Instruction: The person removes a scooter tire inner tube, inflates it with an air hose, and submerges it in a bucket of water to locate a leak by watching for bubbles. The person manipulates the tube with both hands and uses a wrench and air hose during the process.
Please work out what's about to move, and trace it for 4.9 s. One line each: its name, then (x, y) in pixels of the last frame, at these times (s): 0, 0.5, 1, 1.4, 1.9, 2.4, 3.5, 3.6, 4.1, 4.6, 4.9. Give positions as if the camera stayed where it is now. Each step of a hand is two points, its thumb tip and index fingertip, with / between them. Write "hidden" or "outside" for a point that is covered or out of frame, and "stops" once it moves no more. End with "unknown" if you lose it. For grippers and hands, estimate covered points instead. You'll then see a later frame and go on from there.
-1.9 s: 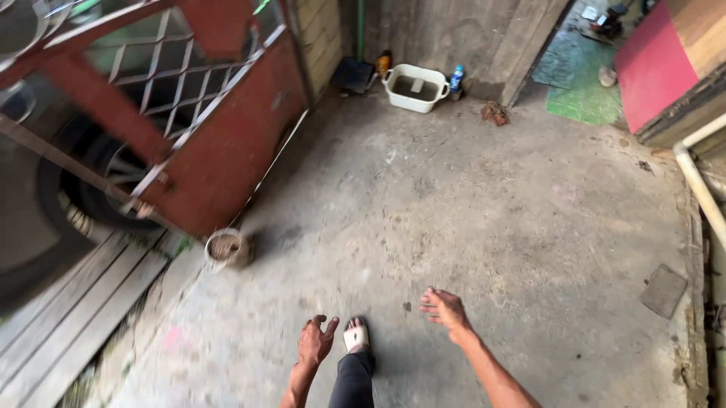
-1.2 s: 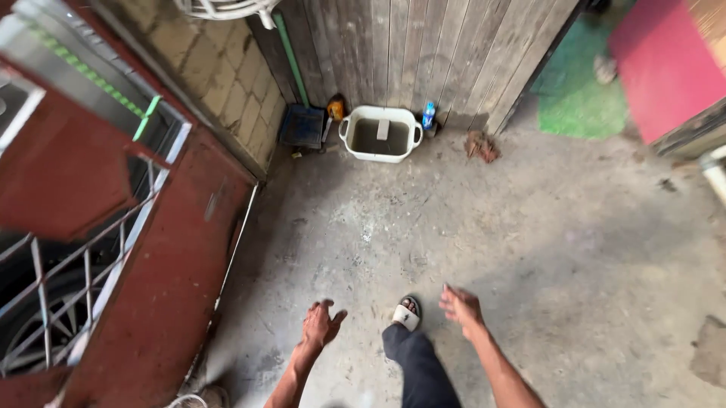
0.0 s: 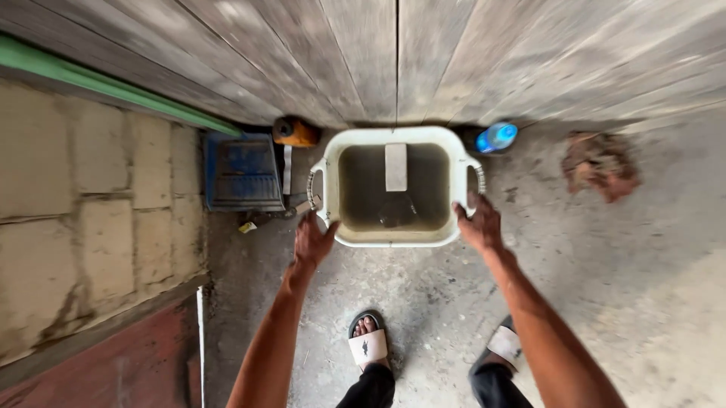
white plastic basin: (395, 187) (395, 194) (418, 262) (510, 346) outside outside outside outside outside outside outside
left hand: (346, 214)/(317, 196) (335, 190)/(319, 185) (343, 253)/(334, 245) (420, 319)/(406, 311) outside outside outside outside outside outside outside
right hand: (447, 191)/(466, 176) (455, 186)/(471, 161) (490, 260)/(504, 241) (621, 384)/(626, 371) outside outside outside outside outside outside outside

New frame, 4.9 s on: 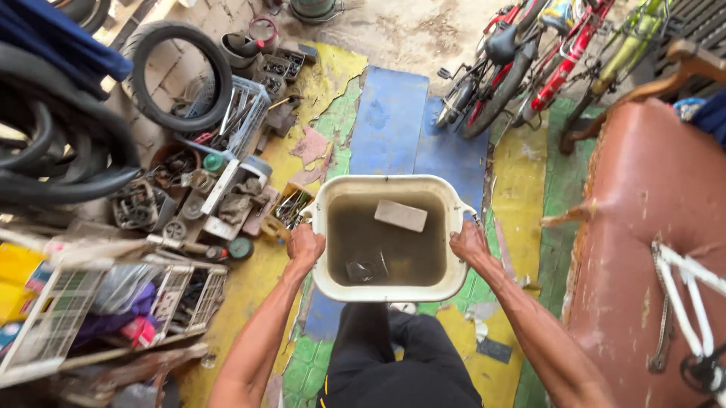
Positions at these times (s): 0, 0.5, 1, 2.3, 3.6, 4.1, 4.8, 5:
white plastic basin: (388, 238) (408, 133) (396, 41) outside outside outside outside outside
left hand: (317, 236)/(314, 234) (347, 131)/(343, 133) (340, 39)/(337, 44) outside outside outside outside outside
right hand: (454, 233)/(457, 233) (465, 125)/(471, 123) (447, 33)/(455, 33) outside outside outside outside outside

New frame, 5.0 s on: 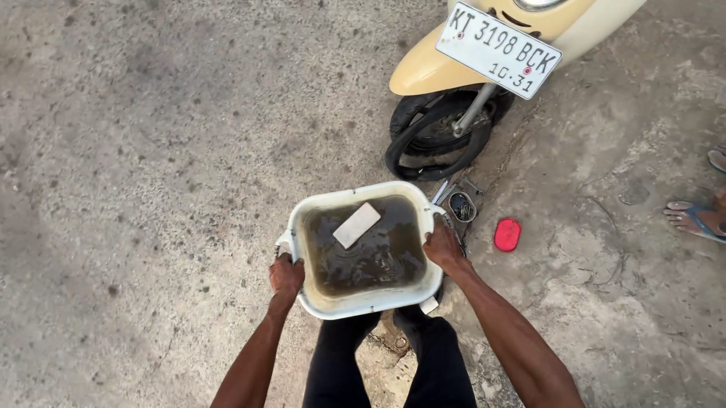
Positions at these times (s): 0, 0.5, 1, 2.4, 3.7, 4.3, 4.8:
white plastic basin: (364, 249) (349, 232) (352, 217) (358, 219) stops
blue tool can: (445, 260) (445, 260) (445, 260) (448, 334) (410, 374) hidden hidden
metal tire levers: (440, 193) (440, 193) (440, 193) (440, 193) (440, 193) (450, 205) (437, 266)
left hand: (303, 260)/(293, 258) (299, 239)/(293, 239) (309, 225)/(304, 225) (312, 273)/(307, 261) (360, 277)/(357, 269) (355, 279)/(352, 269) (347, 280)/(342, 272)
right hand: (430, 238)/(439, 216) (402, 233)/(410, 229) (399, 225)/(406, 217) (457, 362)/(453, 363) (427, 294)/(429, 292) (431, 227)/(439, 229) (432, 284)/(441, 283)

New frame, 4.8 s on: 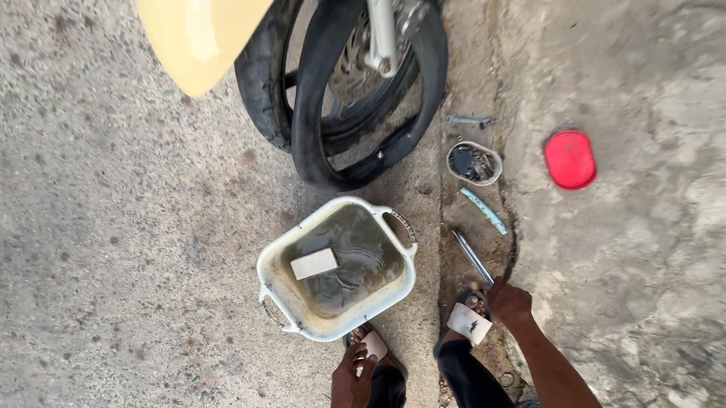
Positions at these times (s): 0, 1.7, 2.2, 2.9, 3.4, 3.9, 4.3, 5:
left hand: (373, 358)/(362, 346) (421, 221)/(382, 203) (584, 41)/(506, 47) outside outside unknown
right hand: (484, 284)/(494, 272) outside outside outside unknown

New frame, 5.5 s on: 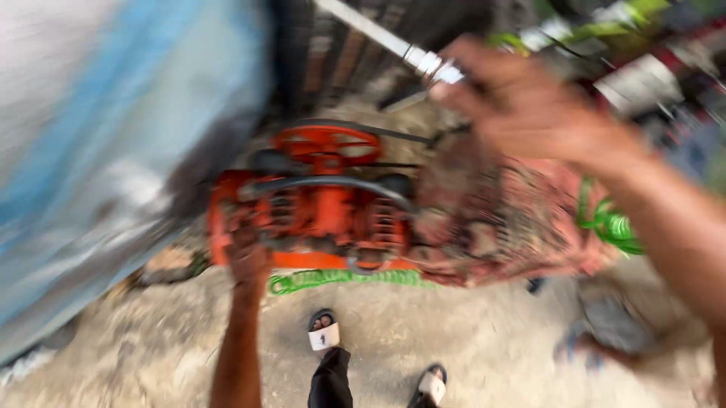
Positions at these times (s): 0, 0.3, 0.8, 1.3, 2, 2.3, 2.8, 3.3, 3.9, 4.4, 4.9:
green coiled air hose with metal chuck: (607, 221) (584, 325) (433, 369) (407, 356) outside outside outside outside outside outside outside
left hand: (265, 245)/(246, 214) (261, 240)/(234, 212) (254, 250)/(226, 231) (412, 343)/(408, 319) outside outside outside outside outside outside outside
right hand: (446, 98)/(452, 83) (706, 237)/(716, 236) outside outside outside outside outside outside outside outside outside

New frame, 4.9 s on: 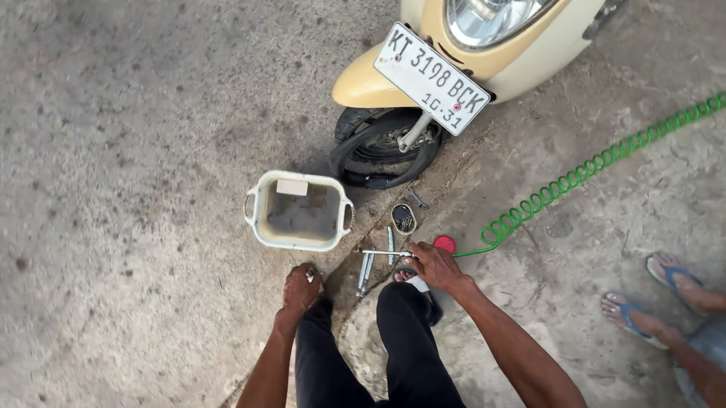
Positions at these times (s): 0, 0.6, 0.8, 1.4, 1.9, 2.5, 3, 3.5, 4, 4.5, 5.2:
green coiled air hose with metal chuck: (573, 181) (521, 182) (509, 176) (497, 160) (486, 178) (481, 180) (467, 182) (459, 178) (463, 175) (481, 168) (498, 162)
black rubber inner tube: (383, 153) (383, 153) (385, 149) (381, 136) (367, 133) (368, 139) (370, 144) (367, 148) (369, 146) (374, 135) (375, 135)
left hand: (321, 276)/(314, 271) (332, 219)/(319, 203) (340, 186)/(322, 166) (347, 170)/(340, 167) (351, 176)/(350, 176) (350, 173)/(345, 173) (351, 171)/(348, 172) (349, 169)/(347, 172) (350, 170)/(347, 173) (349, 174)/(344, 175) (346, 172)/(342, 172)
right hand: (409, 261)/(412, 251) (409, 221)/(414, 218) (410, 205)/(415, 203) (406, 173)/(409, 169) (403, 182)/(403, 177) (395, 182)/(394, 177) (394, 182)/(392, 179) (389, 183)/(386, 180) (388, 184)/(385, 180) (392, 183)/(397, 179) (414, 145)/(427, 137)

